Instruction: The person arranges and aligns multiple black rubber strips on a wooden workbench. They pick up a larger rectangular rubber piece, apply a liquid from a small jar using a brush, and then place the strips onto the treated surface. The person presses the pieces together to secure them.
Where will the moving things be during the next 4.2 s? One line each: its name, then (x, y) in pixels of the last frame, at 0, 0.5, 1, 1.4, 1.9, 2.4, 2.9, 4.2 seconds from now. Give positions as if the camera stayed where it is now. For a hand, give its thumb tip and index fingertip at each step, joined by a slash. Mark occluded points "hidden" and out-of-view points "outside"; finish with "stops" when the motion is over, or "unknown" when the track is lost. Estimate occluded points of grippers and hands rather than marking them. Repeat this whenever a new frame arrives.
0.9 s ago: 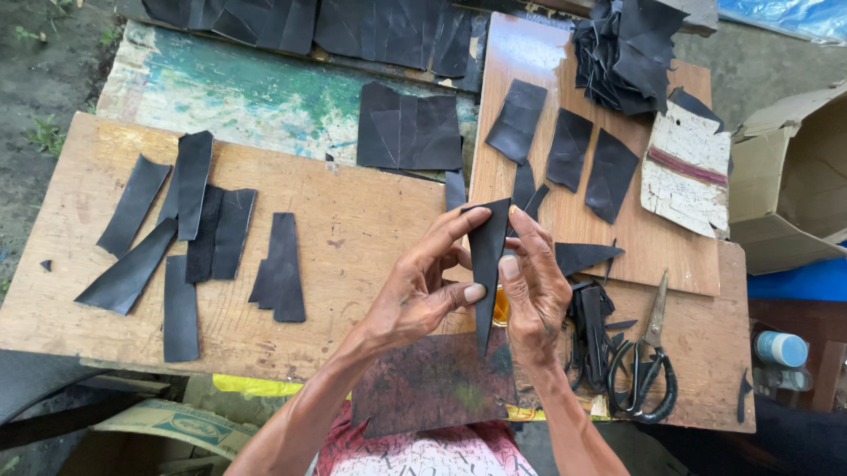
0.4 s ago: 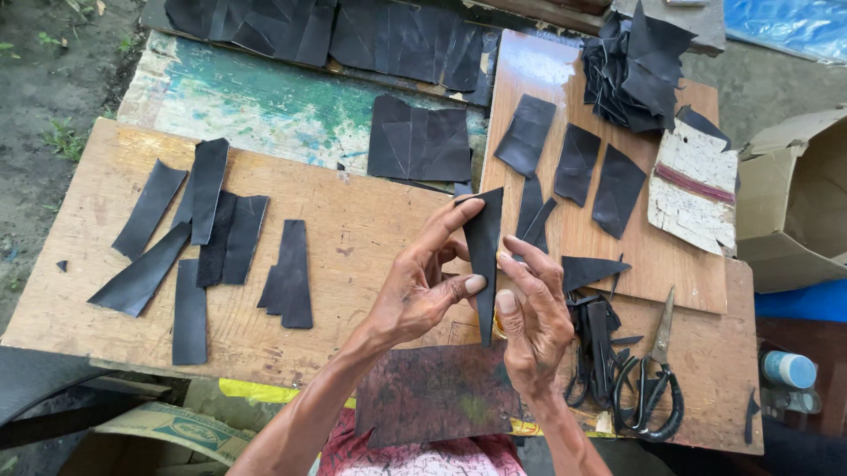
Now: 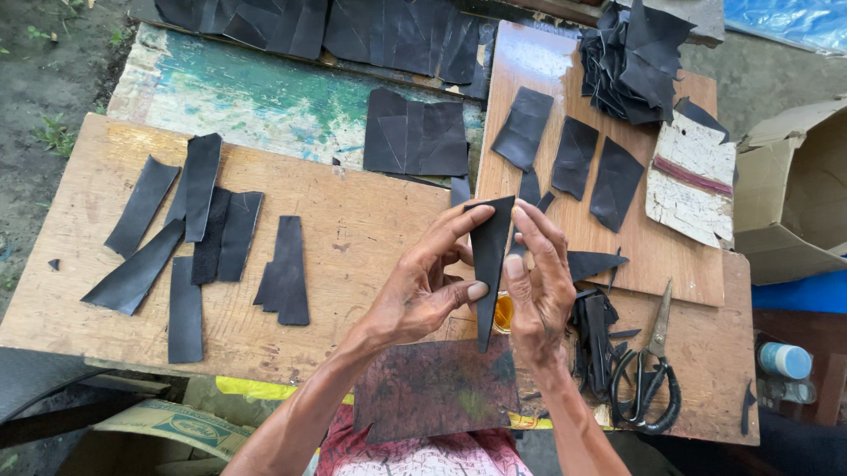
long triangular black rubber piece: (488, 257) (486, 252) (473, 239) (463, 223) (452, 213) (423, 194) (435, 203) (404, 185)
left hand: (487, 298)/(486, 214) (489, 292)/(484, 204) (478, 279)/(468, 193) (473, 269)/(456, 174) (466, 261)/(440, 162) (445, 242)/(402, 148) (450, 256)/(422, 159) (428, 232)/(384, 144)
right hand: (511, 259)/(515, 214) (507, 255)/(510, 215) (490, 285)/(490, 247) (510, 312)/(501, 282) (487, 298)/(481, 251) (457, 304)/(456, 267) (451, 287)/(461, 242) (482, 316)/(460, 284)

